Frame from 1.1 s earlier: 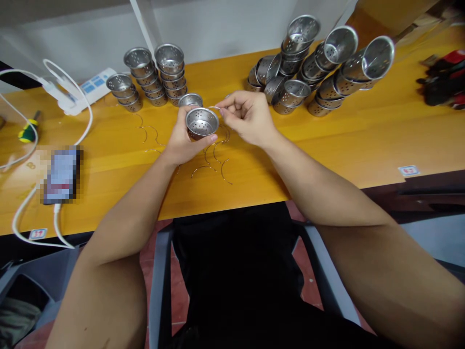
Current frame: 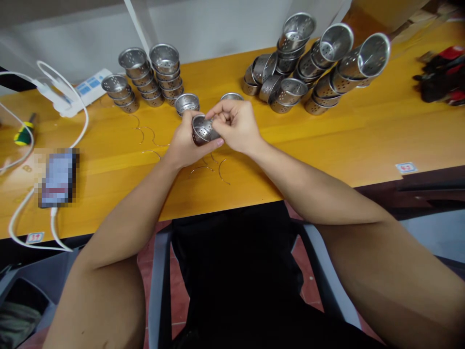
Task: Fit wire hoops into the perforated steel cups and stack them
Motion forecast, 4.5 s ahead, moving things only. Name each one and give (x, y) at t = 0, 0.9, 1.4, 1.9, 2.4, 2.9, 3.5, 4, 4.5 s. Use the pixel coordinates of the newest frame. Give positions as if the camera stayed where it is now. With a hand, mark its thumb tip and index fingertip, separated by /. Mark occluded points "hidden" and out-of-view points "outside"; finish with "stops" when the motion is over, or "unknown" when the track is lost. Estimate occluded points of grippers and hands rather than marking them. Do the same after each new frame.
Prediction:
perforated steel cup: (206, 129) (202, 131) (201, 128) (196, 124) (196, 123) (216, 115) (263, 107) hidden hidden
left hand: (219, 149)/(204, 118) (211, 152)/(206, 124) (213, 149)/(202, 116) (209, 144)/(195, 110) (210, 142)/(196, 109) (216, 148)/(199, 106) (212, 142)/(205, 115) (213, 141)/(207, 118) (213, 142)/(208, 121)
right hand: (201, 123)/(207, 121) (203, 142)/(214, 130) (202, 140)/(211, 122) (204, 130)/(205, 117) (202, 144)/(196, 124) (206, 133)/(204, 96) (243, 121)/(251, 106) (240, 120)/(241, 118) (241, 116)/(251, 109)

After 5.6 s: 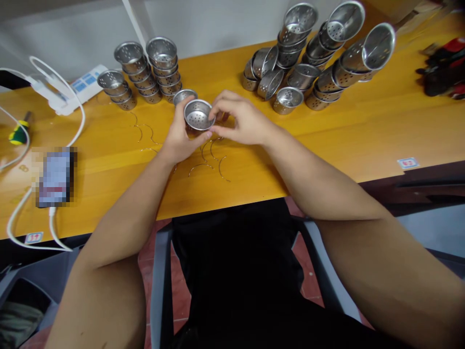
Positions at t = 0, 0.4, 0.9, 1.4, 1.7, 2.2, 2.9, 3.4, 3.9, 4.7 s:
perforated steel cup: (198, 115) (185, 110) (190, 113) (192, 115) (191, 115) (192, 113) (188, 108) (189, 110) (192, 115) (198, 118)
thin curved wire hoop: hidden hidden hidden hidden (228, 144) (221, 103) (215, 99) stops
left hand: (211, 138)/(194, 100) (201, 125)/(182, 95) (204, 129)/(186, 99) (206, 128)/(188, 101) (205, 127)/(188, 100) (208, 128)/(189, 94) (195, 134)/(185, 97) (197, 127)/(188, 97) (203, 132)/(190, 99) (205, 142)/(194, 104)
right hand: (205, 133)/(204, 119) (227, 134)/(214, 127) (234, 141)/(231, 140) (240, 145)/(238, 138) (231, 144)/(233, 139) (216, 109)/(216, 109) (207, 98)/(208, 104) (214, 91)/(212, 96) (212, 91)/(212, 91) (208, 100)/(207, 97)

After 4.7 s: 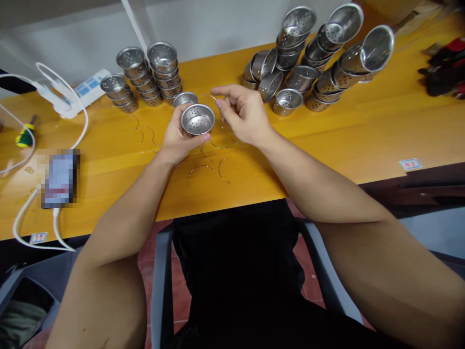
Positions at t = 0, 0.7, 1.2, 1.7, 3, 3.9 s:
thin curved wire hoop: (214, 98) (210, 105) (208, 111) (211, 115) (202, 125) (202, 126)
left hand: (205, 144)/(194, 107) (205, 141)/(190, 106) (208, 143)/(199, 110) (210, 151)/(204, 116) stops
right hand: (207, 103)/(207, 99) (200, 107)/(206, 106) (199, 113)/(206, 115) (204, 120)/(211, 120) (201, 130)/(208, 119) (198, 135)/(212, 122)

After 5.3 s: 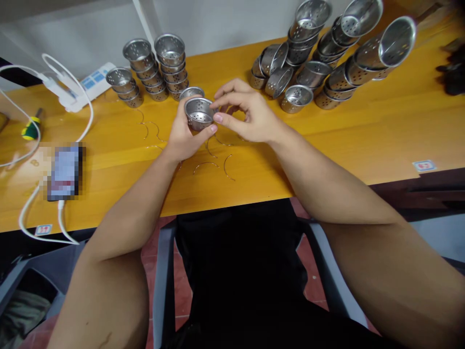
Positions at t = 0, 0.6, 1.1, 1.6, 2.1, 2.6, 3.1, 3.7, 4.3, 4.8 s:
perforated steel cup: (199, 113) (212, 116) (241, 107) (272, 98) (304, 89) stops
perforated steel cup: (192, 94) (192, 94) (192, 94) (192, 102) (191, 105) (191, 108) (189, 111) (188, 106) (199, 108) (198, 113)
thin curved wire hoop: hidden hidden (252, 140) (252, 140) (252, 140) (252, 140) (247, 134) (238, 132) (224, 92) (222, 88)
left hand: (214, 133)/(202, 99) (221, 143)/(207, 101) (208, 126)/(199, 101) (198, 121)/(189, 109) (196, 116)/(185, 113) (202, 117)/(184, 114) (203, 123)/(183, 101) (204, 118)/(183, 98) (215, 128)/(193, 95) (217, 132)/(196, 100)
right hand: (209, 125)/(209, 113) (206, 137)/(201, 101) unknown

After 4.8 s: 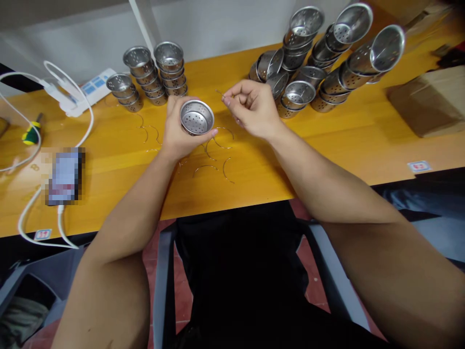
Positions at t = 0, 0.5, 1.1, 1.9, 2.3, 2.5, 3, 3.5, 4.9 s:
perforated steel cup: (197, 118) (204, 114) (202, 121) (204, 122) (206, 122) (207, 125) (206, 126) (205, 126) (203, 119)
thin curved wire hoop: (220, 93) (213, 101) (214, 109) (215, 109) (215, 113) (213, 115) (210, 122) hidden hidden
left hand: (216, 135)/(195, 105) (222, 134)/(203, 97) (222, 144)/(201, 107) (219, 145)/(201, 109) (224, 147)/(204, 110) (223, 140)/(207, 115) (219, 148)/(208, 117) (221, 145)/(208, 118) (218, 139)/(200, 107)
right hand: (211, 95)/(221, 102) (202, 104)/(208, 107) (202, 110)/(210, 111) (206, 108)/(211, 112) (206, 110)/(210, 112) (206, 108)/(213, 116) (208, 125)/(217, 119) (202, 134)/(216, 124) (204, 142)/(203, 121)

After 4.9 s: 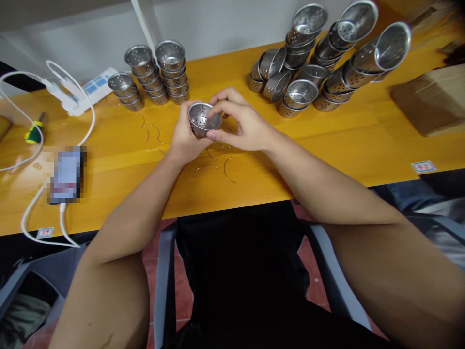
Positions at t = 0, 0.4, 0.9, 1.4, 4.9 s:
perforated steel cup: (204, 118) (220, 113) (319, 66) (305, 78) (306, 84)
left hand: (219, 138)/(201, 106) (221, 149)/(204, 101) (207, 121)/(187, 98) (203, 125)/(186, 100) unknown
right hand: (205, 141)/(204, 120) (213, 135)/(211, 92) (305, 92)/(326, 51) (286, 94)/(305, 63) (234, 133)/(234, 129)

